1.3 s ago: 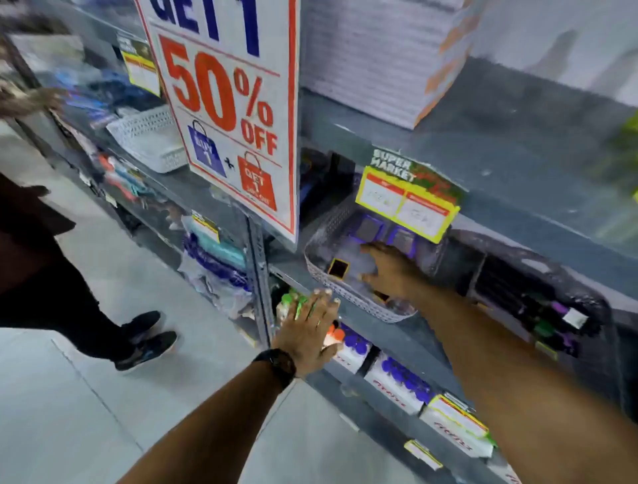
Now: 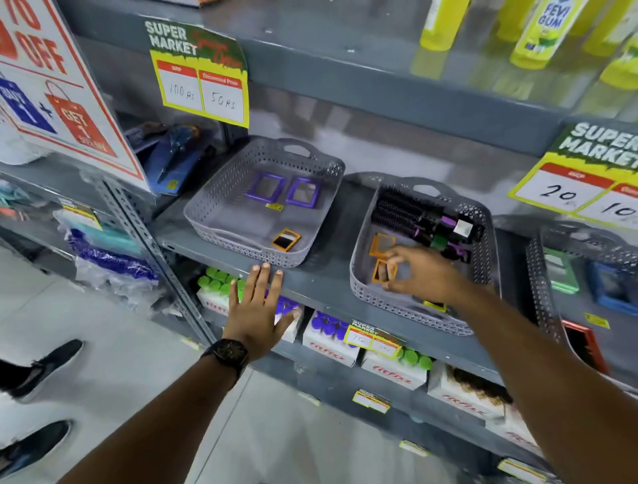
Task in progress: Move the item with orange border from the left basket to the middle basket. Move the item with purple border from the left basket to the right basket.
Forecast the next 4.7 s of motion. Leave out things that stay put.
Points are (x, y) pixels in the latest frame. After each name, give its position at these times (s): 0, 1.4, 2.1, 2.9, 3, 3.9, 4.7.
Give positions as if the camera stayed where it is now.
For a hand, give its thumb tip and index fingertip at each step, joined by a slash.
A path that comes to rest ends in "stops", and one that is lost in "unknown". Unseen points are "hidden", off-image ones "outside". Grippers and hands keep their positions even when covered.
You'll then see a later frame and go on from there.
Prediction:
small orange-bordered mirror: (286, 239) (288, 240) (386, 267) (385, 283) stops
purple-bordered mirror: (303, 193) (303, 193) (303, 193) (303, 193) (303, 193) (297, 178) (568, 291)
left hand: (294, 310)/(278, 274) (291, 306)/(277, 269) (343, 310)/(334, 282) (337, 289)/(337, 276) (340, 288)/(339, 277) (343, 271)/(349, 244) (348, 308)/(341, 284)
right hand: (387, 287)/(386, 261) (278, 246)/(282, 223) (386, 283)/(380, 256) (323, 207)/(324, 186) (312, 206)/(313, 184) (298, 202)/(296, 173) (564, 328)/(578, 298)

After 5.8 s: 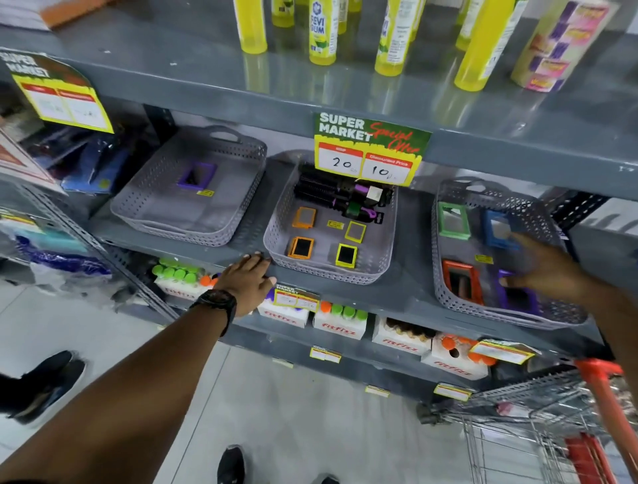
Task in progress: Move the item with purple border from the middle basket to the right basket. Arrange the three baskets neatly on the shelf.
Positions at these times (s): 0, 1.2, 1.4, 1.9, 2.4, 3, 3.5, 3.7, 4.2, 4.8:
purple-bordered mirror: (196, 176) (191, 174) (190, 176) (261, 170) (501, 244) (510, 289) (520, 292) stops
left hand: (272, 276)/(266, 255) (170, 260)/(167, 241) (173, 264)/(171, 246) (279, 294)/(279, 263) (389, 338)/(394, 306) (384, 327)/(371, 292) (363, 326)/(351, 293) (350, 317)/(342, 281) (214, 246)/(205, 212) (132, 240)/(156, 230)
right hand: (502, 289)/(510, 236) (182, 188)/(185, 156) (179, 194)/(185, 159) (243, 195)/(260, 155) (485, 274)/(500, 228) (528, 314)/(507, 268) (513, 296)/(510, 245) (469, 257)/(479, 218) (269, 228)/(283, 200) (223, 230)/(230, 212)

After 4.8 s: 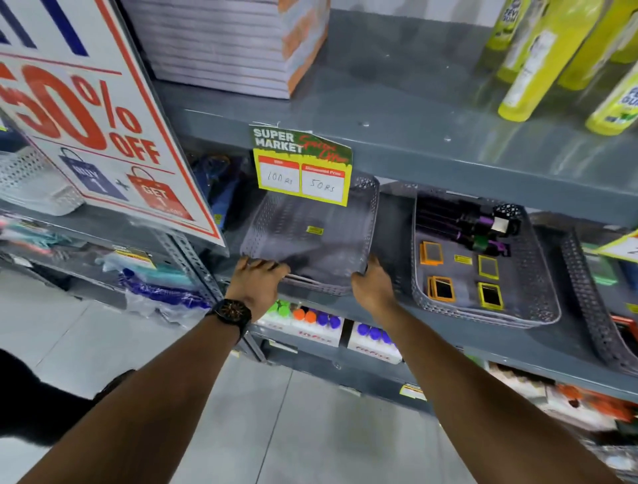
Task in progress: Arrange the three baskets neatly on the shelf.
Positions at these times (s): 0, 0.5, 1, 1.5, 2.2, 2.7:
grey perforated basket with hairbrushes: (478, 259) (478, 259) (475, 263) (488, 269) (499, 271) (499, 271)
grey perforated basket with colourful mirrors: (610, 299) (610, 299) (610, 299) (610, 299) (625, 309) (621, 311)
left hand: (265, 286)/(285, 274) (384, 289)/(377, 243) (436, 292)/(418, 252) (445, 292)/(430, 256) outside/(629, 309) outside/(634, 318)
right hand: (358, 276)/(358, 255) (435, 274)/(452, 245) (544, 315)/(559, 288) (549, 315)/(576, 288) outside outside

